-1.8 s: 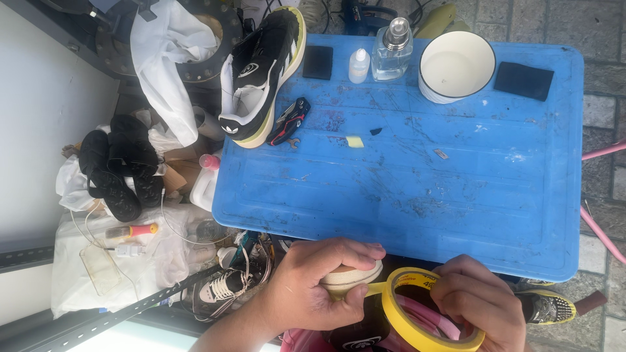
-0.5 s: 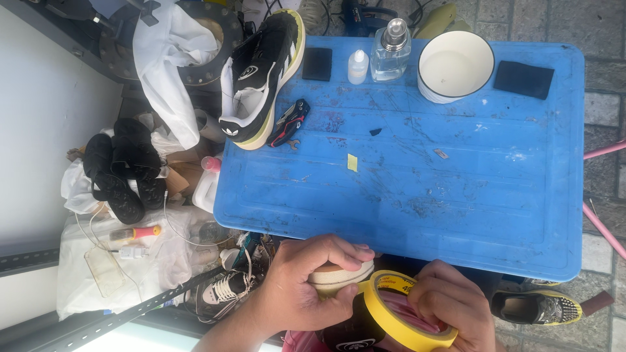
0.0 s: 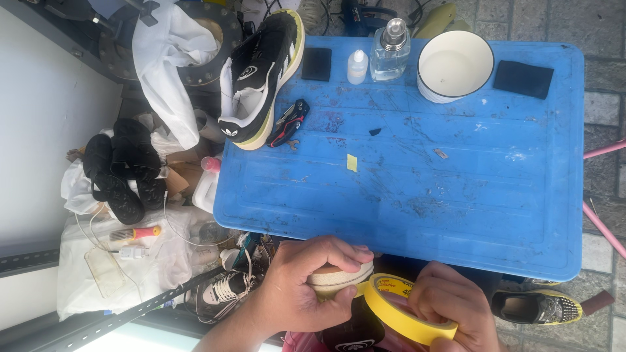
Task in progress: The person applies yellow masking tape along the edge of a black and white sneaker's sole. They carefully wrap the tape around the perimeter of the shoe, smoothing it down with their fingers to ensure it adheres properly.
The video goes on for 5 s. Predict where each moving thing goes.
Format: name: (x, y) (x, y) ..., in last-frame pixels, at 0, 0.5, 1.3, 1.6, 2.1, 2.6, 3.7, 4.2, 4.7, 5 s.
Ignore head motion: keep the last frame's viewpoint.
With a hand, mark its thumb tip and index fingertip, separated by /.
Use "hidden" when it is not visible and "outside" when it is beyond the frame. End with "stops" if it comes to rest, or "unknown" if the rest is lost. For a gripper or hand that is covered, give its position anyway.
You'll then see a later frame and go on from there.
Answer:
yellow masking tape roll: (410, 309) (412, 305) (419, 299) (417, 296) (425, 280) (440, 184) (371, 238) (378, 240) stops
black and white sneaker with brown sole: (347, 308) (348, 308) (352, 308) (352, 307) (357, 299) (428, 178) (403, 183) (409, 185) stops
left hand: (352, 286)/(351, 269) (354, 290)/(353, 269) (358, 288)/(357, 270) (362, 293)/(357, 269) (366, 269)/(354, 261) (378, 165)/(358, 169) (344, 216)/(346, 192) (348, 219)/(349, 193) (348, 219)/(349, 193) (344, 222)/(347, 194)
right hand: (444, 341)/(440, 321) (446, 335)/(440, 320) (450, 325)/(445, 310) (449, 315)/(441, 310) (478, 311)/(440, 270) (448, 170)/(449, 156) (372, 211)/(388, 202) (373, 213)/(391, 203) (370, 220)/(388, 207) (377, 220)/(389, 205)

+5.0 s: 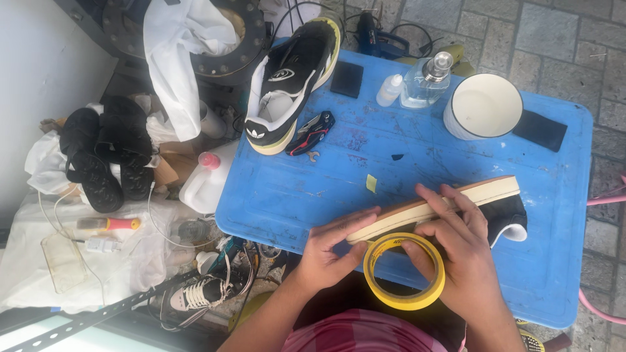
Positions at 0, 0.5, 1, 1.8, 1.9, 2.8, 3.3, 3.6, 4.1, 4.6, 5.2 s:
yellow masking tape roll: (404, 272) (406, 267) (416, 259) (426, 252) (427, 252) (438, 251) (442, 249) (446, 246) (453, 244) (455, 250) (458, 254)
black and white sneaker with brown sole: (440, 217) (432, 214) (430, 210) (427, 207) (428, 207) (427, 206) (432, 208) (433, 208) (432, 208) (437, 211) (439, 213)
left hand: (363, 244)/(375, 216) (362, 240)/(373, 212) (363, 237)/(372, 210) (368, 234)/(372, 209) (368, 234)/(372, 209) (377, 235)/(373, 214) (376, 234)/(372, 215) (378, 235)/(372, 215) (378, 236)/(370, 218) (382, 240)/(385, 213) (383, 240)/(386, 216)
right hand: (403, 247)/(420, 234) (408, 242)/(421, 234) (420, 230)/(438, 229) (430, 220)/(448, 225) (430, 219)/(448, 225) (445, 222)/(458, 225) (454, 222)/(464, 228) (454, 219)/(466, 229) (464, 215)/(483, 224) (461, 216)/(457, 211) (469, 220)/(470, 221)

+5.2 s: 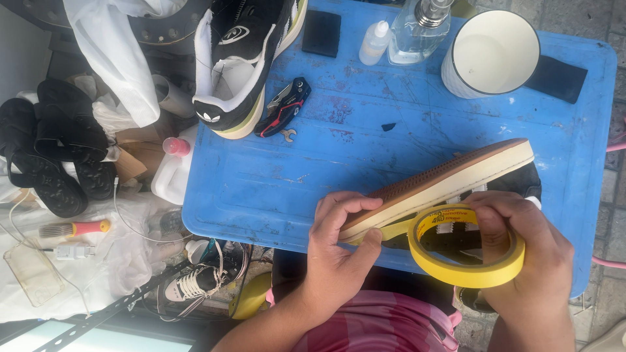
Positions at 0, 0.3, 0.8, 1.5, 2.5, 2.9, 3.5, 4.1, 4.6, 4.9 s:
yellow masking tape roll: (467, 245) (471, 243) (474, 241) (471, 254) (464, 258) (465, 253) (467, 254) (467, 256) (468, 255) (475, 253)
left hand: (374, 231)/(376, 204) (374, 230)/(374, 204) (376, 229)/(374, 204) (384, 238)/(376, 215) (381, 242)/(374, 221) (382, 242)/(372, 221) (383, 243)/(372, 222) (386, 243)/(372, 221) (391, 238)/(375, 218) (391, 241)/(395, 205)
right hand: (481, 203)/(481, 203) (488, 203)/(489, 204) (491, 198)/(497, 205) (458, 216)/(496, 213) (462, 227)/(491, 219) (463, 227)/(488, 219) (466, 229)/(497, 218) (463, 226)/(495, 221) (467, 225)/(500, 218) (473, 223)/(504, 220)

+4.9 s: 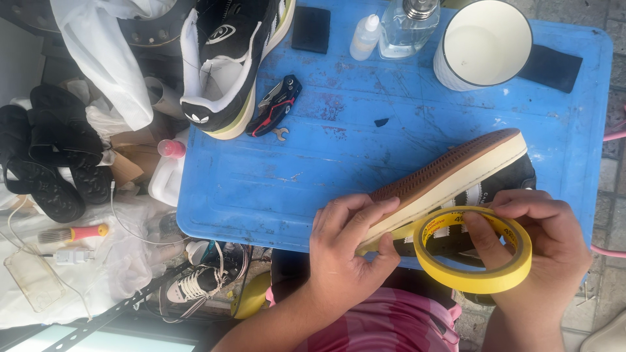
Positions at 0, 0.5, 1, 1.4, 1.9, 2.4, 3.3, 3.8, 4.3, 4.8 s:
yellow masking tape roll: (472, 249) (482, 247) (486, 242) (485, 242) (485, 241) (484, 240) (487, 244) (490, 251) (487, 266) (490, 261)
black and white sneaker with brown sole: (442, 195) (444, 194) (445, 193) (445, 193) (446, 192) (452, 193) (457, 194) (460, 199) stops
left hand: (387, 239)/(389, 203) (384, 239)/(389, 203) (386, 238)/(388, 204) (394, 237)/(389, 203) (394, 232)/(384, 206) (401, 229)/(387, 206) (406, 230)/(390, 205) (409, 231)/(390, 207) (406, 237)/(386, 218) (410, 238)/(391, 216)
right hand: (470, 219)/(502, 215) (482, 216)/(513, 213) (489, 214)/(520, 211) (490, 212)/(524, 213) (491, 212)/(524, 213) (491, 213)/(525, 212) (496, 218)/(530, 219) (500, 218)/(527, 215) (469, 240)/(498, 221) (483, 230)/(505, 220)

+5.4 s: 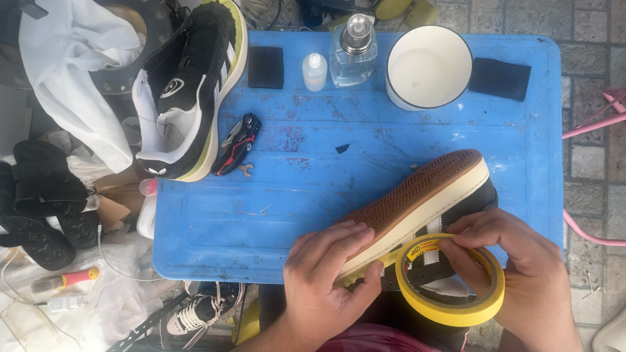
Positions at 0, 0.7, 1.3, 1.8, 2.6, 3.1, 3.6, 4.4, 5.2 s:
yellow masking tape roll: (450, 280) (455, 286) (454, 282) (458, 279) (472, 271) (462, 271) (464, 267) (465, 282) (463, 270)
left hand: (376, 262)/(367, 234) (388, 262)/(372, 245) (386, 260)/(369, 244) (389, 258)/(369, 247) (392, 251)/(371, 239) (384, 253)/(370, 230) (368, 271)/(368, 224) (389, 258)/(378, 225) (389, 252)/(382, 222)
right hand: (446, 248)/(461, 241) (452, 254)/(469, 249) (451, 252)/(468, 249) (457, 248)/(476, 244) (456, 235)/(481, 219) (450, 238)/(469, 224) (452, 234)/(466, 218) (457, 250)/(475, 238) (460, 244)/(474, 230)

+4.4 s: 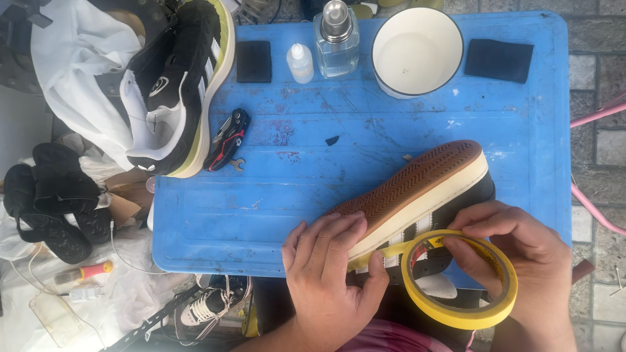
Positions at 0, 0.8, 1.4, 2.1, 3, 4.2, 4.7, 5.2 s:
yellow masking tape roll: (459, 279) (457, 266) (464, 263) (467, 263) (467, 257) (474, 263) (471, 268) (468, 272)
left hand: (375, 254)/(360, 221) (375, 248)/(364, 217) (374, 244)/(364, 218) (375, 243)/(361, 220) (384, 236)/(364, 223) (389, 250)/(379, 206) (391, 249)/(379, 205) (388, 243)/(380, 207)
right hand: (452, 246)/(469, 233) (454, 239)/(469, 225) (459, 237)/(476, 225) (462, 236)/(478, 222) (464, 229)/(481, 220) (468, 233)/(489, 226) (467, 234)/(488, 224) (460, 235)/(486, 230)

